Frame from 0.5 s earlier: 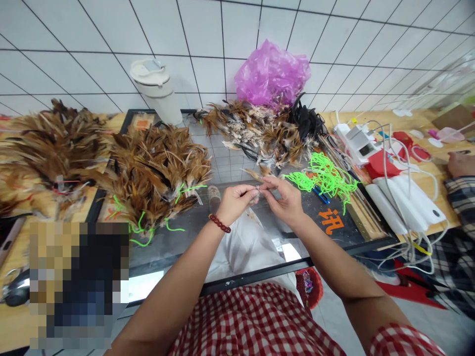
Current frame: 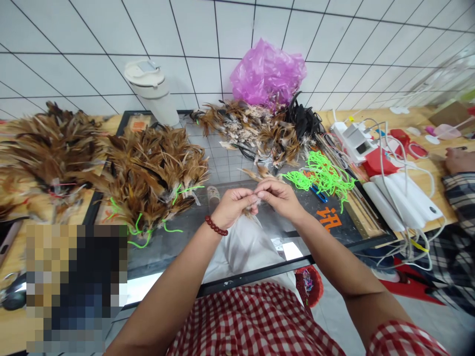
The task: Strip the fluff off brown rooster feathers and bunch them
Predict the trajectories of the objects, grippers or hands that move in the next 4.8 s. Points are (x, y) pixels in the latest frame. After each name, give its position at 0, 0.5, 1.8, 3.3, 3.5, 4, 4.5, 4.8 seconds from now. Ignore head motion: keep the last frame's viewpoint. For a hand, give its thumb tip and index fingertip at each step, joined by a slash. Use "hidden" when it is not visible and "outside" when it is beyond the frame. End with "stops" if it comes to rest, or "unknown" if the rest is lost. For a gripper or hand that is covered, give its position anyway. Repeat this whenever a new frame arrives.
small bunch of brown feathers: (249, 206) (248, 203) (251, 198) (242, 196) (236, 195) (232, 192) (244, 199) (244, 198)
slender brown feather: (250, 174) (250, 174) (250, 174) (252, 176) (253, 189) (252, 195) (262, 194) (246, 205)
left hand: (262, 197)/(258, 202) (258, 193)/(255, 200) (258, 190)/(257, 194) (248, 184)/(249, 190) (242, 180)/(242, 185) (236, 177)/(237, 183) (251, 185)/(250, 190) (249, 184)/(249, 187)
right hand: (259, 193)/(255, 193) (256, 188)/(255, 194) (256, 196)/(254, 198) (259, 186)/(257, 178) (261, 191)/(261, 191) (260, 194)/(260, 194) (267, 192)/(263, 191) (254, 208)/(247, 206)

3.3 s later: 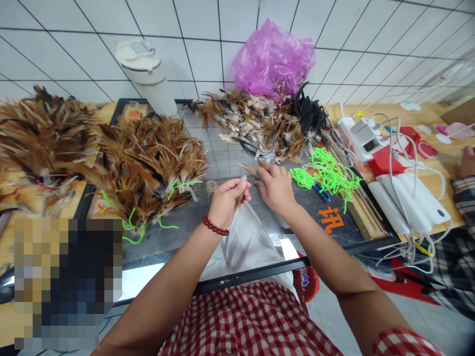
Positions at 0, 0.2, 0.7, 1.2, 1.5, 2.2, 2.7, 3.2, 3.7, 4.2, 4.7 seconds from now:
small bunch of brown feathers: (241, 193) (235, 192) (231, 189) (243, 196) (243, 196) (250, 198) (251, 198) (248, 195) (248, 196) (257, 199) (257, 199)
slender brown feather: (252, 172) (253, 186) (252, 192) (264, 193) (246, 203) hidden hidden hidden hidden hidden hidden
left hand: (248, 181)/(248, 187) (241, 177)/(242, 182) (235, 173)/(236, 179) (251, 182)/(250, 187) (249, 181)/(249, 184) (259, 187)/(258, 196) (260, 188)/(259, 194) (255, 184)/(255, 187) (255, 184)/(255, 190) (266, 194)/(260, 205) (263, 192)/(262, 199)
right hand: (259, 183)/(257, 174) (261, 188)/(261, 189) (260, 191)/(260, 192) (267, 190)/(264, 189) (253, 206)/(246, 204) (259, 190)/(257, 190) (263, 185)/(261, 185) (257, 188)/(258, 194) (253, 191)/(260, 191) (262, 190)/(252, 185) (260, 185)/(260, 189)

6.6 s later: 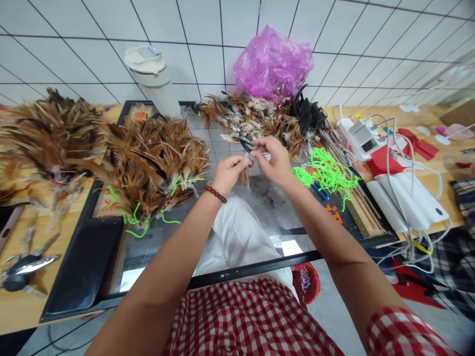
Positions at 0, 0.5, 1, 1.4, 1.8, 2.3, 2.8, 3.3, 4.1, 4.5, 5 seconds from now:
small bunch of brown feathers: (246, 170) (235, 163) (230, 156) (236, 151) (232, 150) (238, 151) (238, 150) (238, 148) (238, 149) (242, 151) (244, 153)
left hand: (251, 162)/(249, 167) (239, 148)/(238, 153) (232, 138)/(233, 145) (237, 137)/(238, 143) (234, 135)/(235, 140) (241, 139)/(241, 142) (242, 140)/(241, 144) (240, 138)/(240, 144) (242, 140)/(242, 144) (245, 143)/(245, 146) (247, 145)/(246, 150)
right hand: (255, 157)/(252, 150) (255, 163)/(257, 165) (252, 146)/(252, 143) (251, 144)/(251, 147) (247, 152)/(247, 154) (248, 141)/(248, 145) (243, 147)/(241, 148) (247, 142)/(246, 146) (243, 147)/(243, 151) (246, 142)/(245, 140) (249, 141)/(247, 144)

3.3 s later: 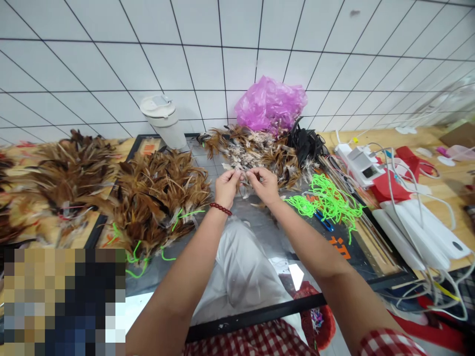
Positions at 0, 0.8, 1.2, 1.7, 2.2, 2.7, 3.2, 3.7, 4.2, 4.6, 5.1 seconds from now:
small bunch of brown feathers: (240, 179) (240, 180) (244, 182) (246, 183) (245, 184) (246, 189) (246, 188) (243, 188) (231, 186) (233, 182) (237, 183)
left hand: (242, 170)/(242, 175) (244, 172)/(244, 175) (247, 174)/(247, 175) (249, 176)/(248, 180) (249, 175)/(248, 179) (253, 180)/(252, 184) (254, 178)/(252, 184) (251, 177)/(249, 185) (231, 166)/(232, 175) (232, 165)/(234, 172) (237, 168)/(239, 172)

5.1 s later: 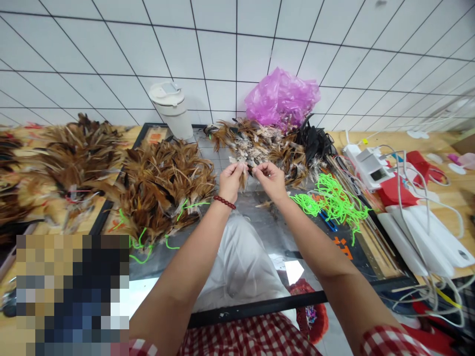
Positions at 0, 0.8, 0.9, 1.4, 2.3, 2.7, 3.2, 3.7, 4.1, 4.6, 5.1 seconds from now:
small bunch of brown feathers: (243, 177) (245, 178) (238, 176) (238, 176) (246, 177) (249, 180) (242, 181) (227, 182) (228, 184) (227, 183) (231, 179)
left hand: (244, 162)/(245, 166) (246, 165)/(246, 166) (239, 161)/(240, 164) (236, 160)/(236, 164) (250, 166)/(250, 171) (255, 169)/(255, 172) (246, 165)/(245, 171) (224, 164)/(226, 180) (222, 167)/(225, 186) (222, 165)/(225, 184) (229, 164)/(230, 176)
right hand: (255, 169)/(257, 172) (250, 172)/(252, 174) (253, 170)/(254, 172) (247, 176)/(247, 173) (264, 163)/(263, 169) (257, 168)/(257, 172) (255, 170)/(252, 168) (241, 184)/(239, 170) (250, 172)/(254, 178) (253, 171)/(256, 159) (252, 172)/(251, 174)

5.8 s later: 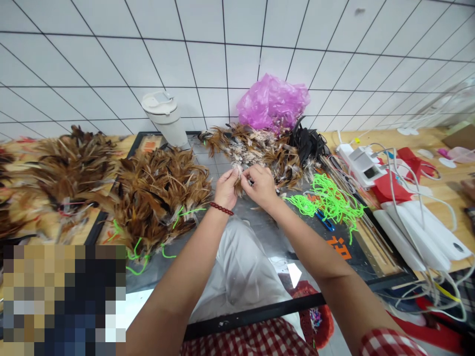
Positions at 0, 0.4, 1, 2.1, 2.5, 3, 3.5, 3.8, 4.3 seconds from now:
small bunch of brown feathers: (237, 181) (240, 181) (243, 181) (244, 182) (244, 182) (244, 183) (248, 187) (249, 188) (243, 183)
left hand: (240, 169)/(240, 169) (242, 170)/(242, 172) (245, 171)/(244, 179) (246, 171)/(246, 177) (248, 172)/(247, 179) (248, 172)/(246, 180) (255, 179)/(252, 190) (253, 176)/(254, 182) (247, 171)/(247, 180)
right hand: (243, 177)/(243, 178) (247, 171)/(243, 169) (248, 173)/(246, 174) (248, 170)/(246, 171) (248, 169)/(245, 169) (248, 175)/(245, 166) (252, 178)/(248, 178) (248, 172)/(250, 177) (248, 174)/(239, 165)

